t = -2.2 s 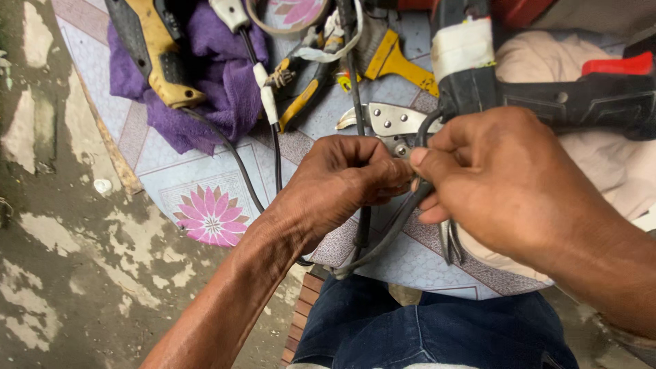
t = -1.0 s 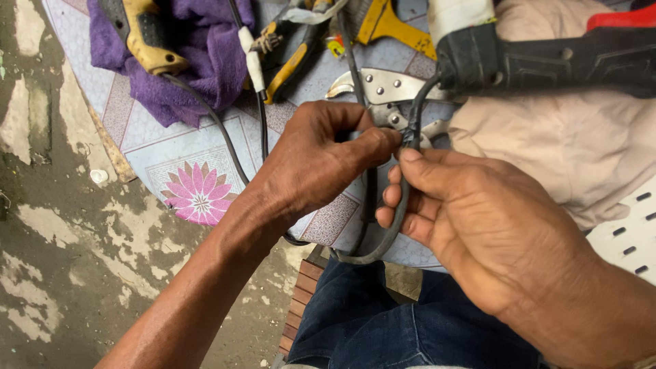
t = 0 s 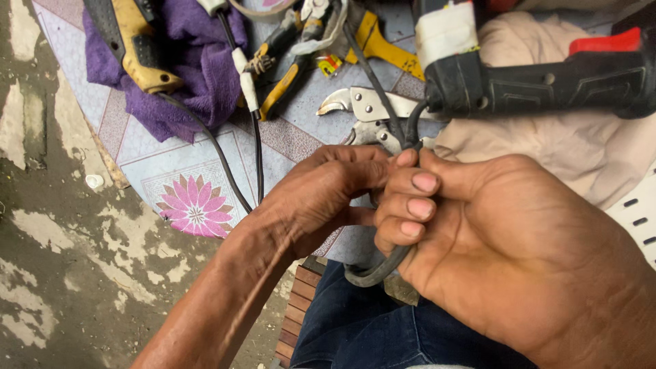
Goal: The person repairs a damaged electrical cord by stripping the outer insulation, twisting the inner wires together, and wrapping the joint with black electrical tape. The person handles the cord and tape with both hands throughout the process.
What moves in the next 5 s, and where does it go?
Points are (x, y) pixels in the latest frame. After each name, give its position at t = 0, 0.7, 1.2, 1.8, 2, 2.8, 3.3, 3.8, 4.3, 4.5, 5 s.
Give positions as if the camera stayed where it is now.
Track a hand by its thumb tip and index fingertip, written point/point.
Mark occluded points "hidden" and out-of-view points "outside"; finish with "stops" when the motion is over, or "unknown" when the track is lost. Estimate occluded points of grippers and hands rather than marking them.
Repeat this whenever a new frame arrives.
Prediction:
dark gray power cord: (398, 256) (415, 263) (417, 173) (397, 271) (397, 274) (415, 158) (418, 155) (418, 165) (418, 253) (421, 250) (419, 209)
black electrical tape roll: hidden (474, 166) (477, 143) (493, 147) (495, 162) (381, 162) (386, 165) (362, 165) hidden hidden hidden
left hand: (392, 165)/(399, 179) (418, 171)/(441, 163) (425, 144)/(452, 129) (488, 107)/(500, 72) (465, 144)/(471, 133) (410, 146)/(384, 176) (411, 155)/(390, 171) (395, 154)/(386, 170) (400, 158)/(401, 186) (400, 161)/(404, 188) (412, 171)/(422, 164)
right hand: (423, 155)/(408, 168) (435, 168)/(421, 175) (435, 159)/(395, 163) (408, 192)/(403, 191) (409, 171)/(399, 195) (403, 176)/(381, 185) (421, 166)/(383, 161) (428, 173)/(408, 177) (441, 176)/(437, 179) (442, 171)/(443, 176) (450, 171)/(430, 171)

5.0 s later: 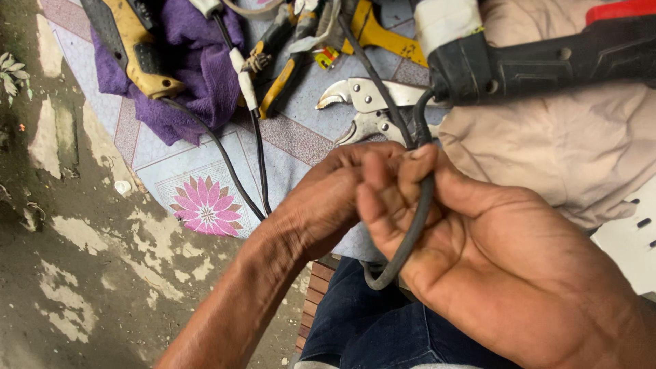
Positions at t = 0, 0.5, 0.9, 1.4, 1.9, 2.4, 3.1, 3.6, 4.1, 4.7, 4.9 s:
dark gray power cord: (421, 210) (417, 207) (416, 199) (420, 203) (404, 272) (418, 133) (419, 173) (420, 171) (414, 190) (425, 177) (433, 173)
black electrical tape roll: hidden (474, 175) (478, 174) (466, 133) (455, 156) (390, 176) (379, 178) (361, 183) (371, 193) (382, 204) (386, 208)
left hand: (411, 172)/(423, 164) (420, 167)/(449, 147) (429, 150)/(445, 126) (430, 141)/(461, 129) (482, 169)/(450, 161) (457, 190)/(384, 206) (407, 168)/(379, 191) (393, 171)/(369, 192) (392, 170)/(392, 196) (400, 164)/(408, 187) (404, 166)/(413, 176)
right hand: (452, 169)/(430, 171) (444, 163)/(409, 158) (434, 169)/(410, 163) (436, 170)/(414, 163) (431, 189)/(434, 171) (435, 194)/(406, 196) (432, 175)/(390, 168) (433, 170)/(405, 171) (424, 177)/(398, 188) (441, 172)/(416, 188) (447, 167)/(432, 188)

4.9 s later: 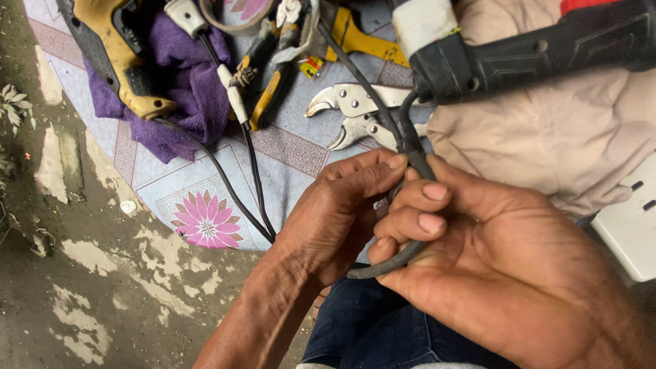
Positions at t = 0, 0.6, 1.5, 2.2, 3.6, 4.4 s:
dark gray power cord: (422, 169) (428, 171) (419, 181) (414, 135) (424, 188) (438, 186)
black electrical tape roll: (381, 207) (466, 167) (452, 157) (384, 167) hidden (481, 171)
left hand: (395, 164)/(406, 173) (415, 167)/(431, 166) (505, 189)/(459, 146) (406, 164)/(380, 197) (394, 167)/(397, 189) (425, 172)/(441, 162)
right hand: (437, 162)/(423, 184) (445, 178)/(433, 173) (427, 183)/(423, 195) (451, 185)/(417, 186) (434, 184)/(406, 201) (455, 187)/(426, 181)

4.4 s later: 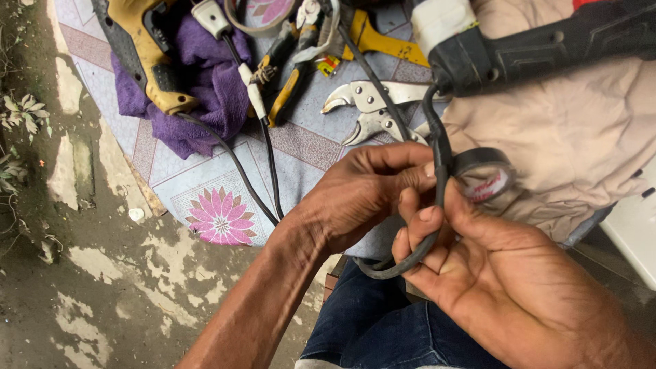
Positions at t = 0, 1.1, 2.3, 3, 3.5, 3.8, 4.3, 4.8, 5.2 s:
dark gray power cord: (441, 190) (440, 260) (440, 161) (459, 207) (457, 200) (458, 213) (451, 280) (443, 163) (444, 161)
black electrical tape roll: (482, 175) (403, 170) (384, 189) (455, 181) (503, 175) (493, 159) (405, 156) (388, 164) (379, 172)
left hand: (428, 177)/(444, 167) (426, 186)/(388, 166) (411, 172)/(401, 189) (427, 178)/(439, 190) (448, 176)/(463, 160) (418, 144)/(427, 140) (412, 170)/(420, 154) (425, 157)/(415, 172) (423, 153)/(414, 174)
right hand: (457, 190)/(429, 185) (450, 191)/(424, 181) (454, 160)/(436, 171) (478, 192)/(465, 193) (475, 193)/(451, 186) (472, 197)/(462, 180) (457, 172)/(429, 187) (461, 158)/(441, 190) (464, 156)/(451, 187)

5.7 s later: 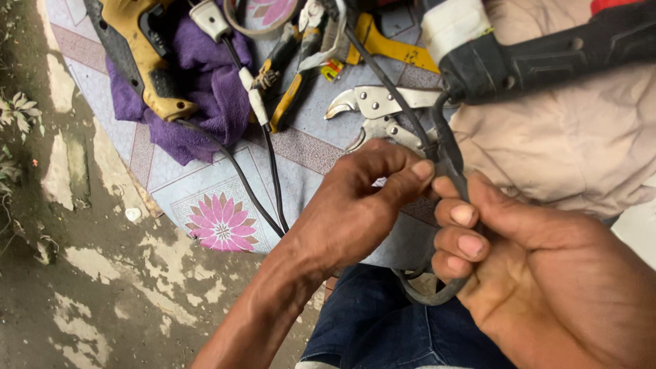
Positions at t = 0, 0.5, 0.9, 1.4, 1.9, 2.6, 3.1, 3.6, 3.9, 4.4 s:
dark gray power cord: (458, 182) (469, 167) (445, 187) (414, 246) (442, 222) (445, 161) (454, 163) (460, 169) (471, 174) (450, 185)
black electrical tape roll: (444, 162) (507, 144) (495, 130) (420, 122) (405, 151) (398, 152) (406, 189) (494, 164) (513, 155) (499, 137)
left hand: (431, 166)/(434, 188) (440, 156)/(462, 147) (432, 151)/(450, 127) (469, 132)/(454, 123) (450, 162)/(397, 156) (432, 144)/(409, 162) (417, 146)/(431, 176) (441, 166)/(467, 162) (442, 157)/(461, 149) (408, 147)/(425, 162)
right hand: (479, 180)/(440, 185) (485, 161)/(462, 171) (457, 177)/(426, 176) (439, 184)/(436, 174) (442, 185)/(416, 200) (459, 171)/(443, 189) (471, 157)/(444, 184) (479, 169)/(488, 192) (489, 165)/(470, 189) (458, 187)/(427, 175)

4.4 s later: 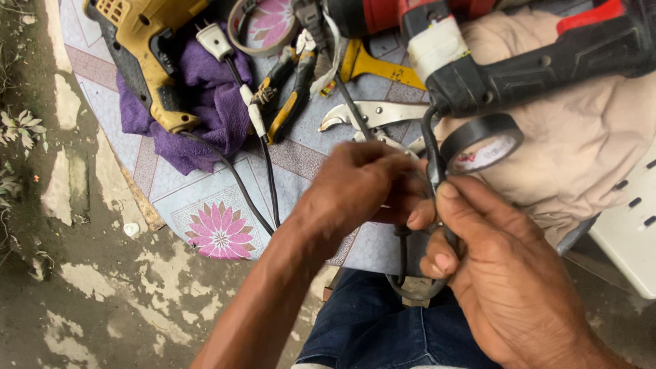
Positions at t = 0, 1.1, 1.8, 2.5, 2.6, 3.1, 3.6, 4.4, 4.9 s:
dark gray power cord: (441, 190) (421, 283) (435, 175) (442, 174) (442, 174) (439, 193) (441, 315) (417, 277) (433, 175)
black electrical tape roll: (482, 145) hidden (370, 174) (463, 169) (466, 167) (487, 159) hidden hidden hidden
left hand: (402, 157)/(417, 171) (442, 153)/(399, 178) (404, 157)/(403, 182) (431, 172)/(442, 177) (426, 169)/(438, 174) (437, 156)/(439, 162) (491, 180)/(469, 152) (455, 182)/(422, 174) (437, 186)/(412, 176)
right hand: (448, 191)/(419, 182) (426, 183)/(415, 206) (452, 163)/(431, 194) (447, 190)/(457, 191) (449, 181)/(461, 196) (454, 187)/(437, 173) (451, 215)/(455, 185) (444, 195)/(421, 197) (439, 198)/(410, 207)

